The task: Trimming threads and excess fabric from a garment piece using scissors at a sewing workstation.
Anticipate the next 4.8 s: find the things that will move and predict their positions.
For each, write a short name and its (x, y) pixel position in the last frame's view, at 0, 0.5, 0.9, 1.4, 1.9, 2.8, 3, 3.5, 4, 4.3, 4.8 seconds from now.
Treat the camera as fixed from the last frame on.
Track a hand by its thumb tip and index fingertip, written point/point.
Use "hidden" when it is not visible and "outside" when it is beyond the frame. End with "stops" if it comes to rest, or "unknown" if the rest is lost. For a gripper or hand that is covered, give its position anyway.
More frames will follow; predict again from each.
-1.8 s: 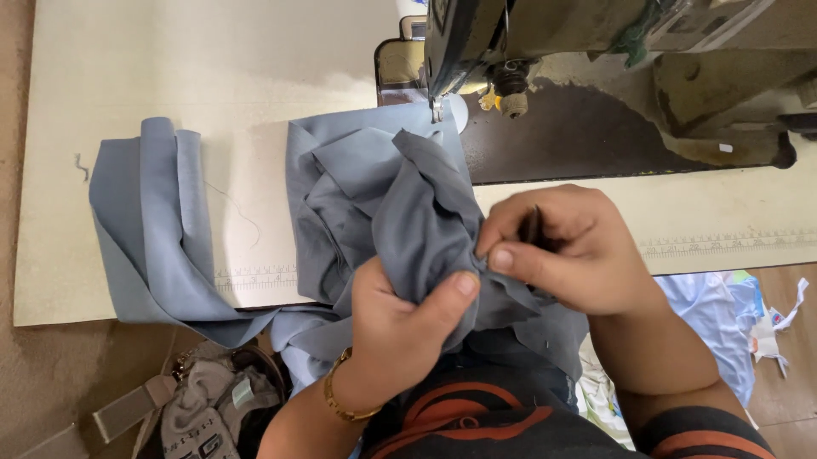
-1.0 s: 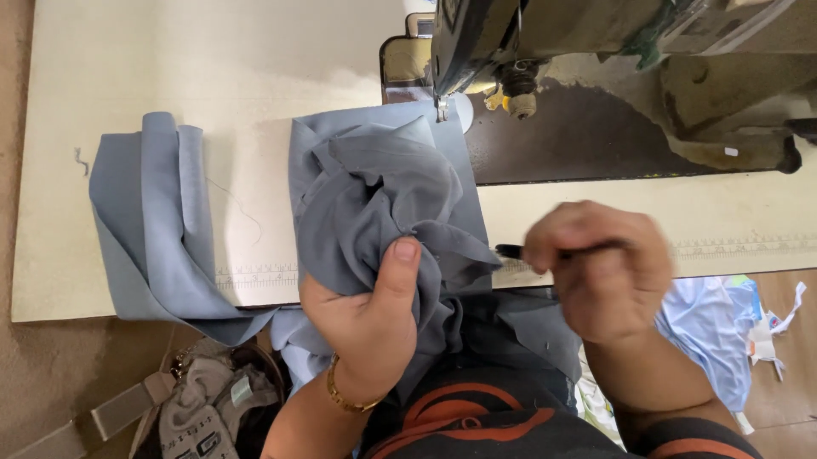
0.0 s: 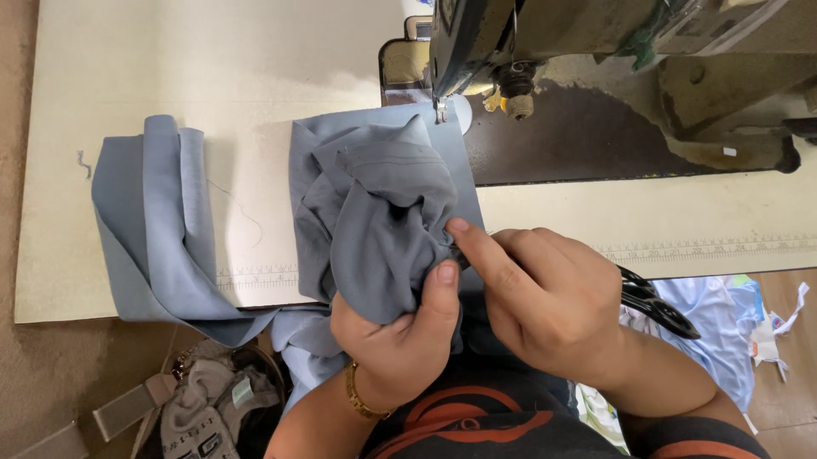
blue-gray fabric garment: (387, 232) (392, 232) (395, 230) (412, 236) (398, 236) (407, 235) (406, 236) (415, 236) (415, 235) (405, 234) (407, 236)
black scissors: (632, 293) (659, 285) (654, 252) (550, 236) (650, 315) (669, 291) (670, 279) (575, 237) (549, 227) (666, 306) (667, 314)
left hand: (442, 266)/(427, 270) (445, 261)/(433, 270) (447, 250)/(436, 272) (476, 266)/(451, 286) (465, 252)/(440, 269) (469, 252)/(436, 290) (467, 252)/(441, 279) (481, 255)/(436, 292) (484, 263)/(445, 293) (475, 249)/(445, 281) (486, 252)/(457, 284)
right hand: (500, 260)/(460, 225) (509, 251)/(466, 210) (488, 249)/(480, 214) (496, 247)/(494, 251) (515, 266)/(483, 235) (501, 253)/(479, 210) (512, 244)/(475, 211) (505, 240)/(498, 234) (516, 230)/(505, 229) (541, 272)/(510, 237) (525, 258)/(501, 227)

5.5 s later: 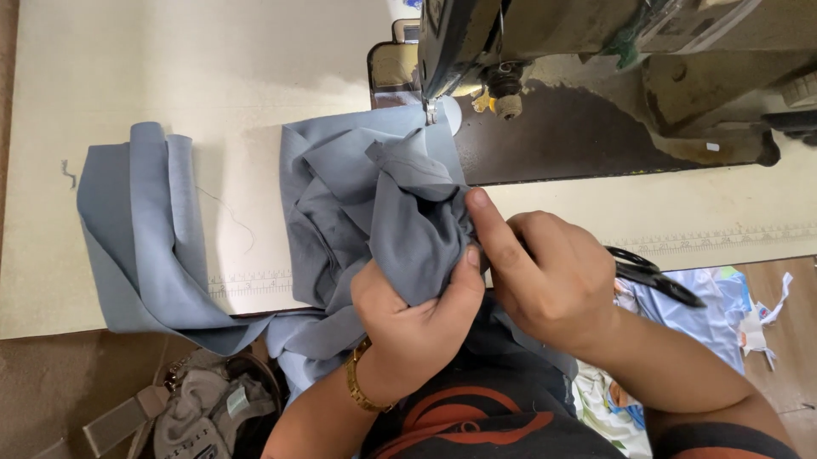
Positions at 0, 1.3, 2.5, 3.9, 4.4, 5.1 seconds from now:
black scissors: (625, 268) (529, 262) (636, 287) (530, 252) (576, 268) (660, 297)
left hand: (468, 250)/(444, 279) (476, 273)/(458, 287) (462, 261)/(447, 273) (479, 266)/(464, 269) (461, 254)/(435, 245) (465, 256)/(447, 246)
right hand: (498, 235)/(475, 199) (504, 255)/(497, 258) (510, 255)/(475, 219) (504, 241)/(500, 243) (534, 263)/(501, 218) (533, 253)/(489, 219)

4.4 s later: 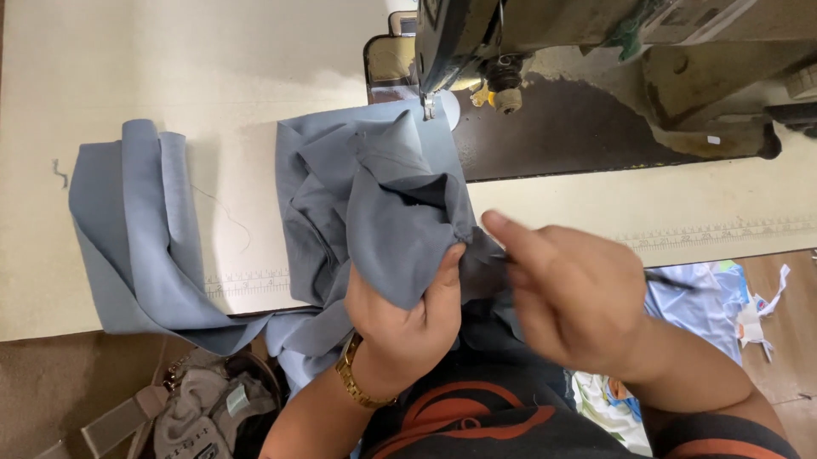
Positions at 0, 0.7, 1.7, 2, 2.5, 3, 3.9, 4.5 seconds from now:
blue-gray fabric garment: (389, 236) (393, 235) (404, 231) (405, 233) (406, 238) (406, 238) (385, 233) (388, 238)
black scissors: (574, 268) (660, 299) (555, 250) (561, 250) (527, 252) (524, 249) (560, 233) (658, 307)
left hand: (457, 254)/(430, 245) (461, 255)/(443, 246) (475, 268)/(469, 258) (474, 267)/(465, 261) (474, 273)/(470, 261) (471, 270)/(467, 258) (440, 249)/(418, 246) (461, 268)/(429, 260)
right hand: (532, 263)/(498, 217) (531, 254)/(485, 218) (509, 262)/(491, 229) (509, 260)/(495, 239) (504, 268)/(493, 262) (496, 263)/(485, 271) (527, 221)/(503, 198) (502, 266)/(476, 223)

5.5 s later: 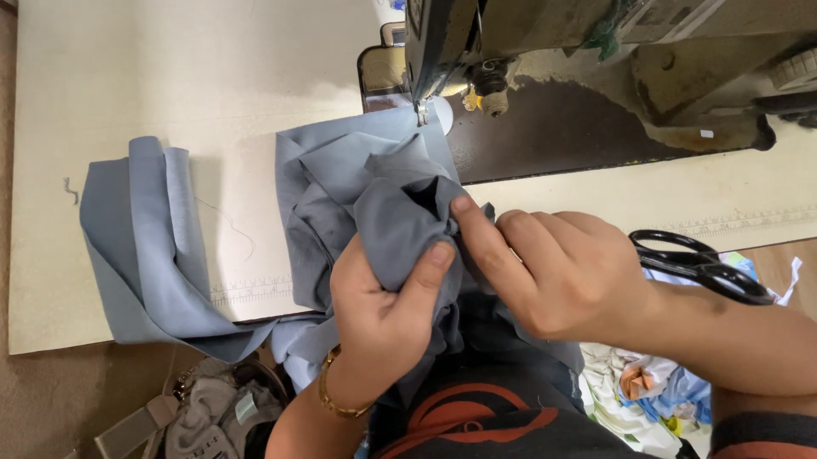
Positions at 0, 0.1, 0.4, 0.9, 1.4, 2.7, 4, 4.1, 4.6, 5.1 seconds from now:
blue-gray fabric garment: (386, 227) (386, 227) (395, 226) (397, 232) (386, 228) (349, 210) (339, 187) (335, 183) stops
black scissors: (651, 259) (652, 244) (640, 233) (525, 236) (574, 197) (619, 248) (572, 206) (538, 182) (606, 271) (608, 269)
left hand: (440, 248)/(424, 257) (438, 249)/(432, 251) (448, 254)/(439, 263) (454, 267)/(447, 272) (429, 251)/(428, 275) unknown
right hand: (486, 239)/(460, 201) (487, 236)/(461, 204) (491, 260)/(479, 211) (485, 256)/(485, 256) (476, 262)/(476, 250) (516, 242)/(542, 245) (488, 214)/(484, 199) (525, 186)/(499, 157) (485, 245)/(464, 215) (486, 237)/(463, 211)

